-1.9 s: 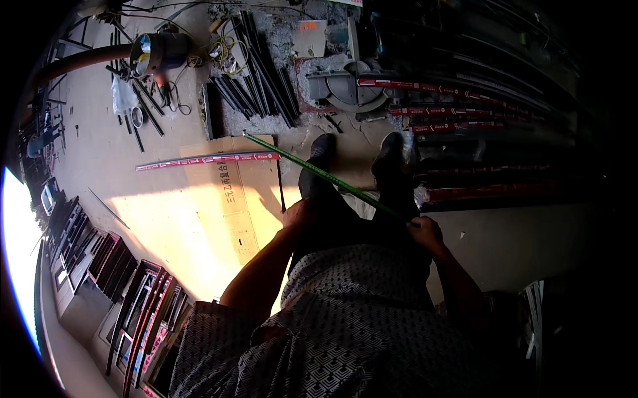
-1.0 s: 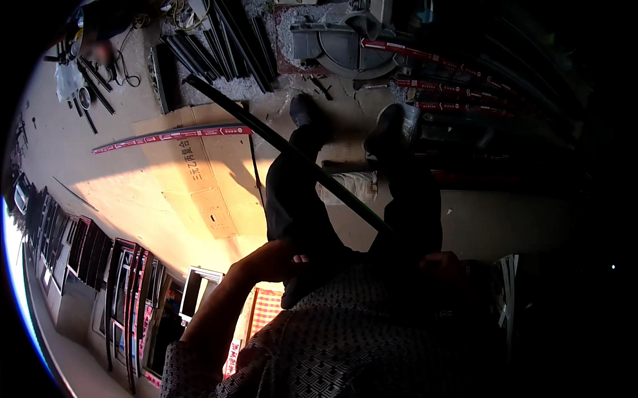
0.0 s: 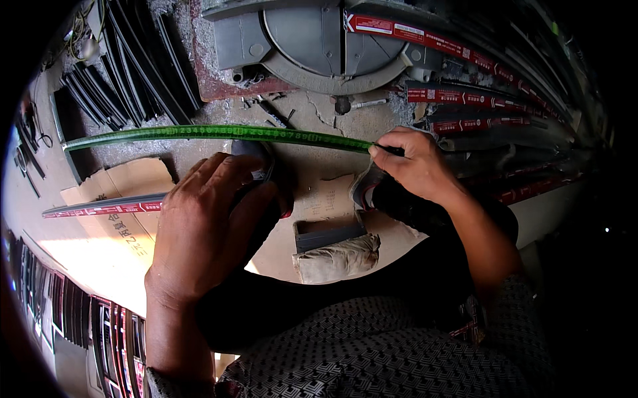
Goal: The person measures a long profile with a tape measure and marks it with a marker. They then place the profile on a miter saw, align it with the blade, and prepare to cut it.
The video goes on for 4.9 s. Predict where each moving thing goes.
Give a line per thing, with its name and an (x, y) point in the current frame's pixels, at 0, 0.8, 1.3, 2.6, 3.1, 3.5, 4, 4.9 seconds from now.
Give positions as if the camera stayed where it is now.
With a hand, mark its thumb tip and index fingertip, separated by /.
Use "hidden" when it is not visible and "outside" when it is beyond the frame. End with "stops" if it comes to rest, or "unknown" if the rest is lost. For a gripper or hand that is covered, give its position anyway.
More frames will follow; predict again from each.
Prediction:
green tape measure: (239, 132) (258, 150) (255, 170) (224, 61) (223, 59) (216, 68) (215, 74) (247, 113)
short profile with red film: hidden hidden hidden (155, 62) (162, 65) (185, 72) (194, 78) (218, 100)
left hand: (258, 192)/(252, 166) (267, 246)/(248, 222) (222, 266)/(204, 241) (200, 108)/(191, 111) (210, 105)/(231, 107) (224, 113)/(257, 113) (217, 114)/(255, 103) (215, 108)/(257, 103)
right hand: (375, 151)/(379, 149) (388, 165)/(393, 157) (374, 172)/(376, 156) (299, 138)/(301, 143) (287, 135)/(290, 139) (282, 134)/(285, 140) (282, 139)/(287, 141) (274, 146)/(278, 151)

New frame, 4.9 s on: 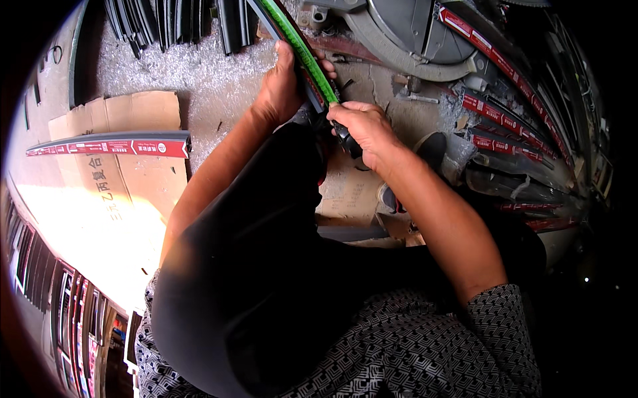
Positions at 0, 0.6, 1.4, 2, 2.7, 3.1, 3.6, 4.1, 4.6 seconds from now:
green tape measure: (307, 62) (309, 56) (289, 56) (278, 56) (271, 54) (269, 54) (263, 53) (249, 54) (234, 55)
short profile with red film: (281, 35) (278, 30) (260, 41) (265, 28) (255, 26) (249, 22) (240, 22) (224, 24) (202, 30)
left hand: (277, 40)/(322, 55) (265, 32)/(325, 43) (226, 27)/(291, 26) (216, 30)/(277, 21) (204, 33)/(267, 16) (200, 32)/(263, 14) (189, 34)/(250, 14) (188, 44)/(245, 19) (183, 50)/(234, 26)
right hand: (328, 107)/(328, 115) (327, 104)/(323, 113) (320, 106)/(317, 115) (313, 104)/(314, 112) (314, 97)/(316, 107) (315, 94)/(319, 106) (314, 93)/(319, 106) (318, 99)/(326, 113) (317, 103)/(326, 111)

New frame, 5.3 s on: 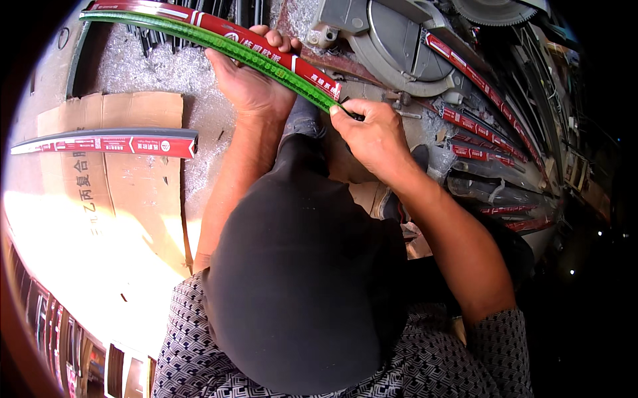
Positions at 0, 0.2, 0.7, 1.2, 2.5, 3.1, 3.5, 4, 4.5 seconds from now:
green tape measure: (244, 55) (200, 50) (193, 47) (263, 16) (356, 59) (360, 80) (352, 89) (361, 88) (363, 92)
short profile with red film: (224, 30) (213, 28) (218, 33) (251, 43) (213, 40) (234, 36) stops
left hand: (206, 50)/(264, 30) (208, 57)/(263, 35) (225, 62)/(272, 46) (245, 57)/(284, 52) (225, 41)/(234, 49) (603, 183)/(543, 118) (544, 273)/(535, 239) (541, 249)/(533, 217) (537, 247)/(530, 215)
right hand: (335, 111)/(340, 118) (338, 114)/(344, 120) (351, 134)/(355, 142) (367, 137)/(367, 144) (375, 156)/(374, 164) (363, 151)/(362, 153) (358, 144)/(358, 149) (362, 149)/(360, 148) (360, 152)/(361, 151)

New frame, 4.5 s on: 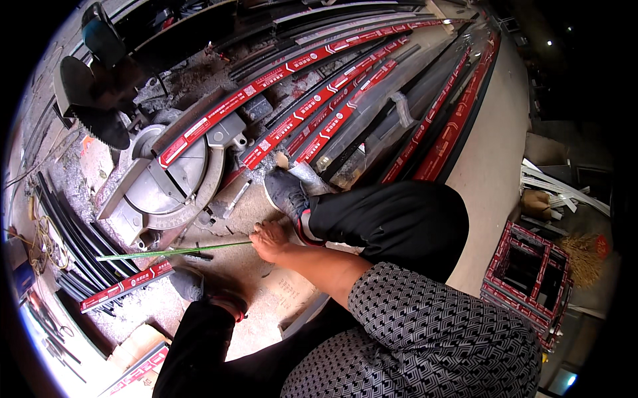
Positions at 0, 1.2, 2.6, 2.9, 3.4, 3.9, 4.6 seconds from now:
long grey profile with red film: (289, 68) (289, 68) (313, 67) (317, 68) (315, 65) (315, 82) (283, 113)
left hand: (209, 380)/(187, 358) (200, 375)/(178, 353) (179, 365)/(155, 336) (176, 371)/(152, 345) (176, 352)/(161, 337) (167, 341)/(159, 323) (178, 350)/(148, 309)
right hand: (255, 244)/(258, 241) (234, 188)/(241, 192) (245, 116)/(240, 107) (249, 118)/(242, 111) (248, 118)/(244, 116) (242, 136)/(238, 132) (225, 171)/(216, 153)

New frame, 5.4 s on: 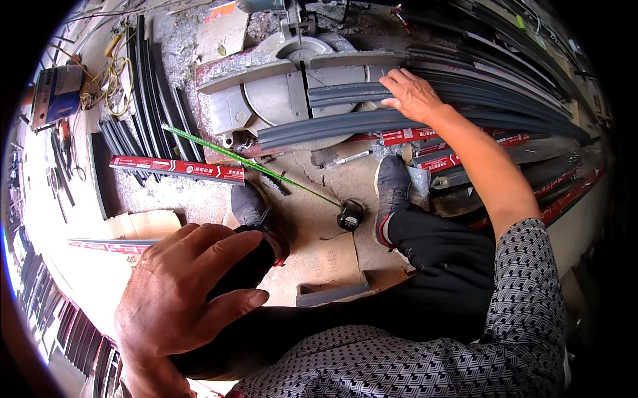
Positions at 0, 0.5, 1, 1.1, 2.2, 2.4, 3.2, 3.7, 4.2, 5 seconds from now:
short profile with red film: (176, 168) (176, 168) (176, 168) (176, 168) (176, 168) (176, 168) (177, 167) (177, 167) (188, 174) (224, 173)
long grey profile with red film: (424, 117) (424, 117) (424, 117) (424, 117) (427, 123) (424, 121) (398, 102) (389, 99) stops
long grey profile: (449, 95) (482, 92) (501, 98) (501, 95) (492, 101) (492, 101) hidden hidden hidden hidden
left hand: (268, 305)/(243, 237) (258, 294)/(249, 236) (279, 303)/(243, 239) (274, 308)/(237, 242) (170, 254)/(157, 199) (153, 196)/(153, 170) (199, 165)/(206, 170) (205, 168)/(209, 171) (212, 177)/(214, 177) (193, 176)/(201, 173)
right hand: (387, 100)/(386, 83) (434, 94)/(433, 83) (463, 94)/(457, 81) (463, 92)/(457, 79) (396, 135)/(394, 111) (400, 138)/(394, 112) (397, 115)/(387, 91) (374, 112)/(366, 89) (297, 151)/(295, 128) (318, 173)/(323, 171)

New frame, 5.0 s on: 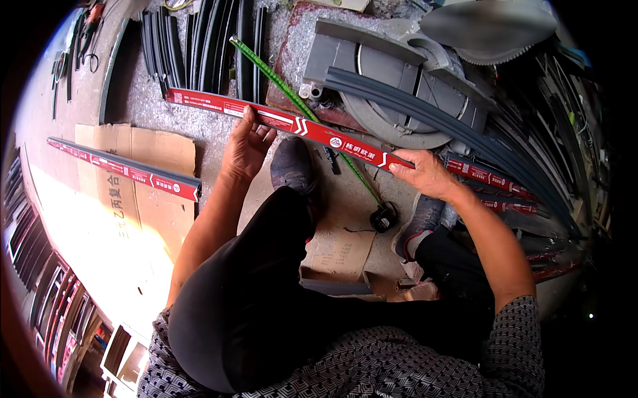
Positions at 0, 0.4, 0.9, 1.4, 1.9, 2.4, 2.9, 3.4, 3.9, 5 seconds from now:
green tape measure: (315, 119) (315, 119) (315, 119) (314, 126) (324, 118) (265, 133) (267, 148) (266, 148) (271, 141) (273, 152)
short profile with red film: (291, 123) (303, 137) (300, 140) (293, 142) (263, 154) (246, 138) (242, 128) (241, 128) (240, 120) (261, 133)
left hand: (246, 110)/(254, 111) (236, 116)/(246, 117) (231, 121)/(242, 122) (219, 125)/(230, 126) (195, 127)/(209, 124) (195, 125)/(217, 120) (192, 126)/(221, 114) (191, 125)/(222, 112) (191, 120)/(224, 106) (163, 124)/(188, 106)
right hand: (391, 169)/(390, 168) (407, 173)/(406, 174) (389, 200)/(396, 193) (368, 225)/(381, 202) (396, 213)/(397, 192) (387, 215)/(384, 204) (385, 218)/(382, 207) (385, 215)/(383, 205) (386, 208)/(387, 202) (383, 195)/(374, 185)

